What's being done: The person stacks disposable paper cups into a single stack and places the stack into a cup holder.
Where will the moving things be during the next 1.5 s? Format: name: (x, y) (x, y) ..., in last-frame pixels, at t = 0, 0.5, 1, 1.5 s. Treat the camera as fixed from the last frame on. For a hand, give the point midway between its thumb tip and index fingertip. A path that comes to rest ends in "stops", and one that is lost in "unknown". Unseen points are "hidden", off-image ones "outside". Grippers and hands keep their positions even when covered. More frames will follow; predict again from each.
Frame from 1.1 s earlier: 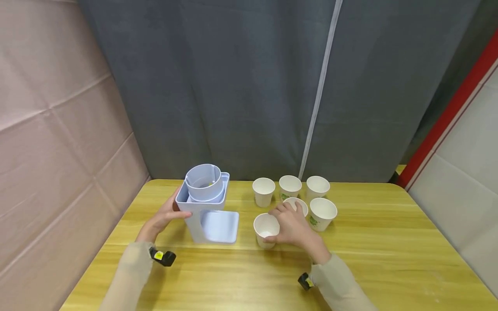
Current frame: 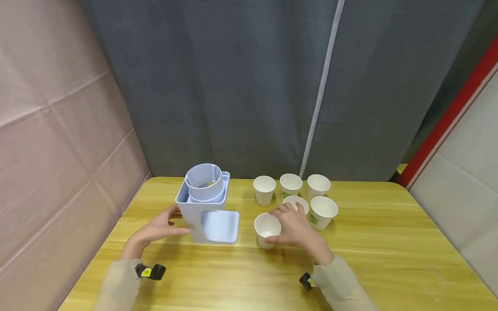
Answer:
left hand: (186, 220) (200, 247) (224, 245) (241, 234)
right hand: (268, 230) (267, 230) (271, 220) (288, 202)

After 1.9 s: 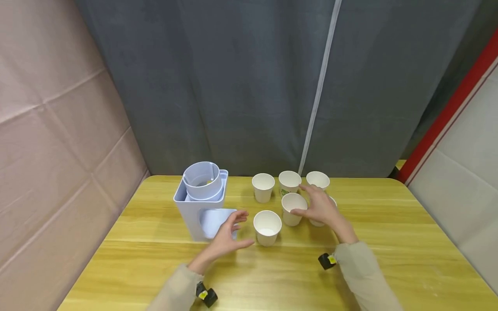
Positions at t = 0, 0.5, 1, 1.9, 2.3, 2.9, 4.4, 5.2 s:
white paper cup: (267, 227) (267, 227) (266, 227) (267, 227) (267, 227) (267, 229) (267, 237) (267, 237)
white paper cup: (293, 208) (293, 208) (293, 208) (290, 201) (288, 193) (276, 199) (267, 224) (268, 224)
left hand: (249, 228) (260, 227) (264, 228) (267, 229) stops
right hand: (297, 200) (296, 203) (291, 205) (289, 196) (287, 188) (274, 195) (264, 225) (273, 218)

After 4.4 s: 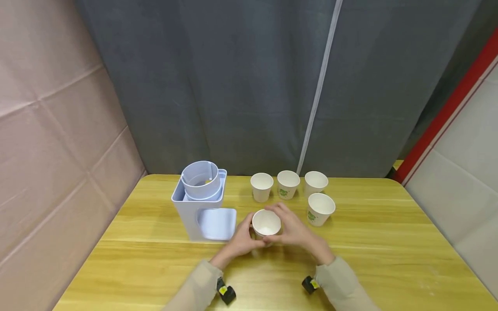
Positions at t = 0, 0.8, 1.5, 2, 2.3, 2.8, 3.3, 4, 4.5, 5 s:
white paper cup: (320, 209) (320, 209) (320, 209) (320, 209) (320, 209) (320, 208) (319, 207) (317, 206) (304, 201) (291, 198)
right hand: (263, 225) (272, 218) (314, 203) (328, 202) (326, 204) (322, 206) (321, 205) (319, 203) (307, 198) (292, 198)

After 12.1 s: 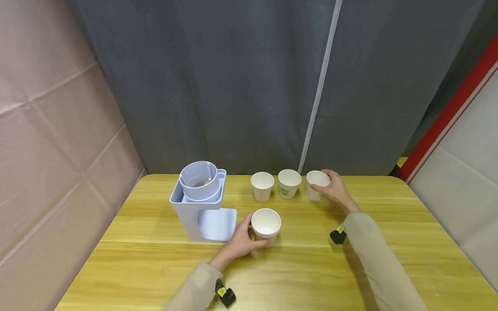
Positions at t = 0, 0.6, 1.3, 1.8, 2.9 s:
white paper cup: (317, 184) (323, 180) (313, 182) (294, 189) (269, 211)
right hand: (319, 179) (326, 174) (314, 178) (294, 185) (267, 208)

